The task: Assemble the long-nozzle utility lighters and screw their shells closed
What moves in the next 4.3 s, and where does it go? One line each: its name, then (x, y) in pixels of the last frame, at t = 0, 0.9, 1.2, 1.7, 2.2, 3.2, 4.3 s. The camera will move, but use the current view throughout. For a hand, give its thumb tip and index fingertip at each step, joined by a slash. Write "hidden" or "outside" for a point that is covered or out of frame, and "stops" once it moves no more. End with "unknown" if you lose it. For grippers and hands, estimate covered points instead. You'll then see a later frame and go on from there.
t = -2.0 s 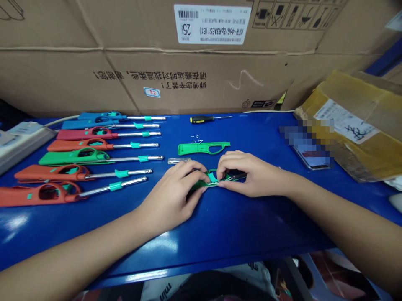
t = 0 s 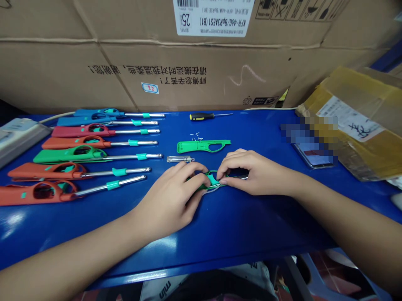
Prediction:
left hand: (203, 189)/(209, 187) (204, 194)/(218, 190) (204, 193)/(216, 190) (205, 193)/(216, 188) (204, 192)/(216, 188) (209, 195)/(216, 188) (205, 193)/(216, 190)

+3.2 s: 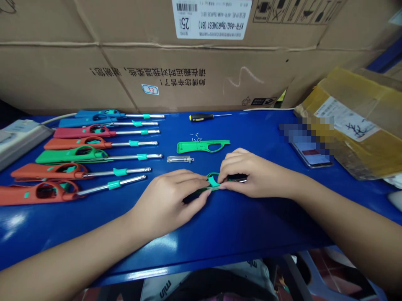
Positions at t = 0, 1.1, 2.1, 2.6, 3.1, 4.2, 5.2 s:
green utility lighter body with metal nozzle: (213, 181) (212, 182) (216, 177) (217, 178) (218, 177) (215, 169) (225, 172)
clear lighter gas tank: (180, 159) (180, 159) (178, 160) (180, 166) (189, 165) (195, 179) (197, 182)
left hand: (208, 193)/(215, 187) (204, 192)/(216, 189) (185, 165)/(185, 152) (187, 167)/(188, 162) (194, 169)/(198, 159) (199, 183)/(207, 174) (201, 185)/(214, 174)
right hand: (220, 187)/(220, 187) (223, 184)/(220, 189) (224, 182)/(221, 176) (218, 183)/(217, 184) (219, 180)/(221, 182) (217, 173)/(218, 176) (216, 177)/(214, 180)

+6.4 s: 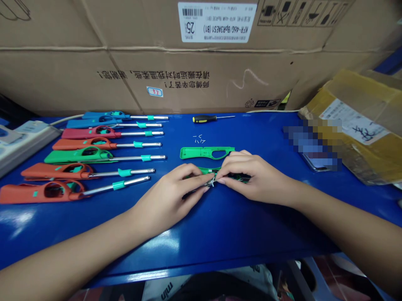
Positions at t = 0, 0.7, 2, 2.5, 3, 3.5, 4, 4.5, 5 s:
clear lighter gas tank: (202, 185) (202, 186) (202, 185) (202, 186) (206, 180) (209, 176) (206, 182) stops
left hand: (205, 189)/(220, 177) (208, 191)/(223, 178) (208, 189)/(219, 179) (208, 189)/(218, 179) (205, 186)/(213, 165) (203, 185)/(207, 167) (208, 187)/(210, 171) (204, 181)/(209, 168) (208, 189)/(212, 178)
right hand: (219, 181)/(220, 184) (219, 181)/(221, 185) (220, 178)/(221, 184) (219, 179)/(221, 185) (217, 185)/(214, 179) (218, 178)/(219, 175) (217, 186)/(215, 179) (220, 180)/(218, 174) (220, 193)/(221, 181)

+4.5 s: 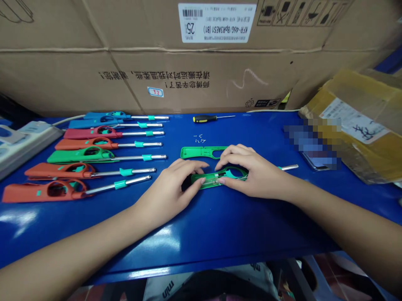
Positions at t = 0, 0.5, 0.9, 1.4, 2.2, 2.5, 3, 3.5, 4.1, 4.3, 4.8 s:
left hand: (204, 181)/(209, 167) (208, 188)/(212, 178) (208, 186)/(212, 182) (208, 187)/(211, 182) (208, 192)/(212, 183) (211, 194)/(215, 184) (209, 186)/(214, 182) (209, 187)/(215, 184) (208, 186)/(214, 183) (205, 181)/(211, 178) (201, 179)/(208, 173)
right hand: (220, 180)/(218, 173) (220, 192)/(221, 180) (221, 191)/(221, 181) (221, 179)/(224, 180) (220, 180)/(223, 182) (219, 182)/(223, 184) (219, 181)/(220, 182) (218, 178)/(218, 174) (223, 169)/(223, 168) (228, 164)/(226, 163) (230, 176)/(232, 171)

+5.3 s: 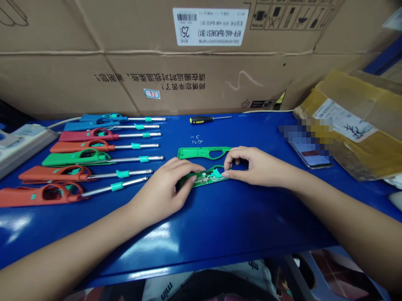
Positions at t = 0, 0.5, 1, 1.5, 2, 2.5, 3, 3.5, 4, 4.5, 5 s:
green lighter shell cover: (204, 153) (204, 153) (204, 153) (204, 153) (204, 153) (204, 153) (205, 153) (205, 149) (209, 153) (205, 163) (206, 170)
left hand: (195, 178)/(205, 172) (188, 185)/(217, 178) (188, 186)/(217, 178) (189, 186)/(215, 177) (191, 188)/(213, 180) (189, 188)/(214, 181) (193, 185)/(214, 180) (190, 163)/(194, 146) (190, 156)/(194, 154) (196, 166)/(198, 159) (201, 178)/(205, 165)
right hand: (224, 175)/(227, 173) (221, 176)/(227, 174) (220, 177)/(226, 175) (221, 174)/(226, 173) (224, 177)/(227, 176) (224, 176)/(227, 177) (230, 154)/(223, 146) (227, 155)/(229, 155) (236, 145)/(237, 148) (235, 163)/(234, 161) (224, 180)/(219, 168)

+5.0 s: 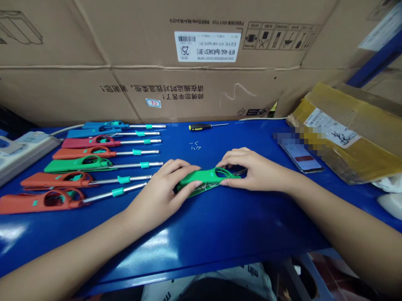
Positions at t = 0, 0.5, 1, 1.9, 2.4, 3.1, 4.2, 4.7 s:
left hand: (199, 182)/(203, 170) (196, 193)/(196, 183) (195, 193)/(193, 183) (193, 187)/(191, 180) (196, 190)/(195, 180) (197, 192)/(196, 180) (197, 188)/(199, 176) (198, 190)/(199, 173)
right hand: (221, 185)/(216, 173) (220, 183)/(212, 174) (219, 184)/(208, 172) (219, 179)/(210, 169) (221, 181)/(214, 171) (223, 181)/(216, 173) (218, 185)/(208, 170) (219, 185)/(212, 172)

